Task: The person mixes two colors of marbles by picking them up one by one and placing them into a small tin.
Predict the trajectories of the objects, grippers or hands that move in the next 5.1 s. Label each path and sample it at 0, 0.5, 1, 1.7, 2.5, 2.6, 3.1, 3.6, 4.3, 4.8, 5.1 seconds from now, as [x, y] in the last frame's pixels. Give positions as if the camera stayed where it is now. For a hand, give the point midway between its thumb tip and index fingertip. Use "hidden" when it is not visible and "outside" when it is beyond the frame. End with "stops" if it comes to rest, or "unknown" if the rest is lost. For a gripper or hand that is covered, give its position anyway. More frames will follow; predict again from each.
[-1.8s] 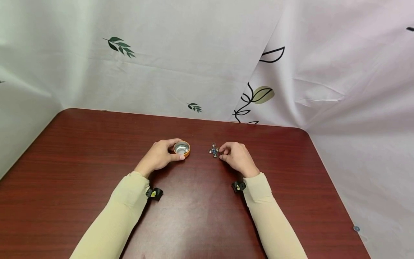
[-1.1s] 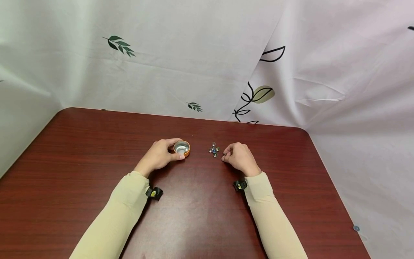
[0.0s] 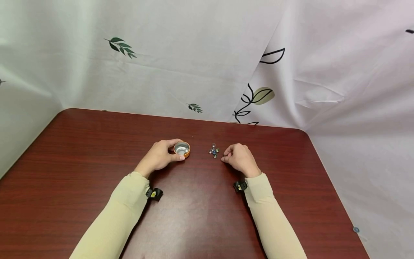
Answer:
clear glass marble: [224, 155] [223, 154] [223, 153] [218, 151] [211, 148] [210, 148] [204, 147] [196, 148] [188, 149] [184, 149] [182, 149]
right hand: [221, 159] [220, 157] [220, 156] [215, 155] [207, 151] [206, 150] [199, 149] [192, 150] [182, 151] [178, 151] [176, 152]

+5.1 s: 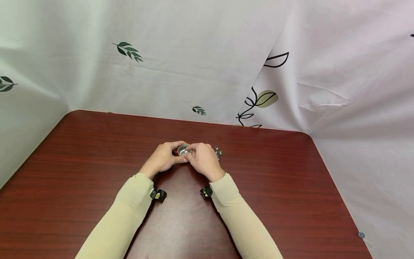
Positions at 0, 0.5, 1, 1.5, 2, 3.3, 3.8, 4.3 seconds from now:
greenish glass marble: [221, 153] [221, 153] [221, 153] [221, 153] [221, 153] [221, 153] [221, 153] [233, 162]
right hand: [180, 153] [181, 152] [182, 153] [182, 153] [185, 152] [221, 146] [234, 159] [250, 178]

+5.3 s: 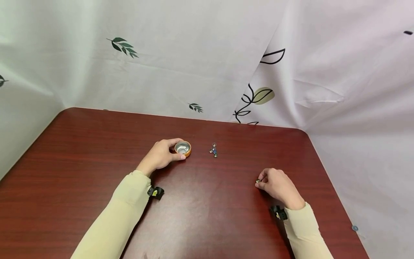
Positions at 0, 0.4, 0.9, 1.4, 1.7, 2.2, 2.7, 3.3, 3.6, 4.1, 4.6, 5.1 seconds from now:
greenish glass marble: [257, 181] [257, 181] [258, 179] [256, 176] [255, 171] [250, 166] [242, 162] [232, 157] [226, 155] [216, 153] [210, 152] [200, 152]
right hand: [257, 186] [258, 187] [257, 185] [255, 182] [253, 176] [249, 171] [240, 165] [230, 160] [224, 158] [213, 157] [206, 155] [196, 154]

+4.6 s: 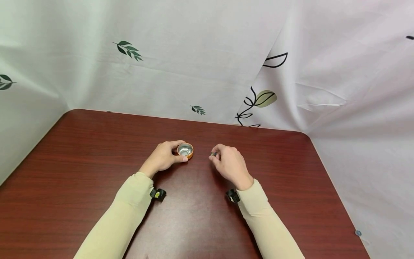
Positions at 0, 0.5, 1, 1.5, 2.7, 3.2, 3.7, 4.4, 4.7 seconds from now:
greenish glass marble: [212, 154] [203, 153] [196, 152] [191, 152] [187, 152] [189, 153] hidden hidden hidden
right hand: [208, 157] [199, 156] [192, 155] [185, 154] [183, 155] [183, 154] [184, 154] [188, 153] [191, 152]

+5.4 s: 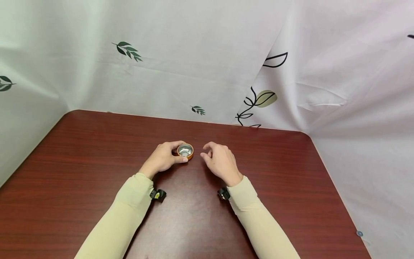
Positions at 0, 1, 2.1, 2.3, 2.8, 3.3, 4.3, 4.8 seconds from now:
right hand: [199, 152] [210, 156] [215, 159] stops

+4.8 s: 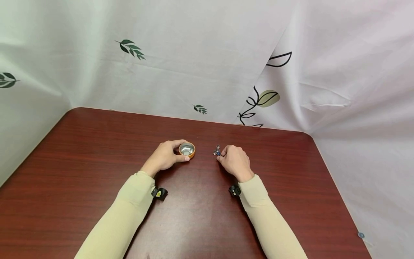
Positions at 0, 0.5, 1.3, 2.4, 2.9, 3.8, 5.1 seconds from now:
dark glass marble: [219, 155] [219, 154] [217, 152] [209, 151] [204, 149] [195, 148] [191, 150]
right hand: [217, 159] [217, 158] [215, 156] [206, 154] [201, 152] [191, 149] [186, 151]

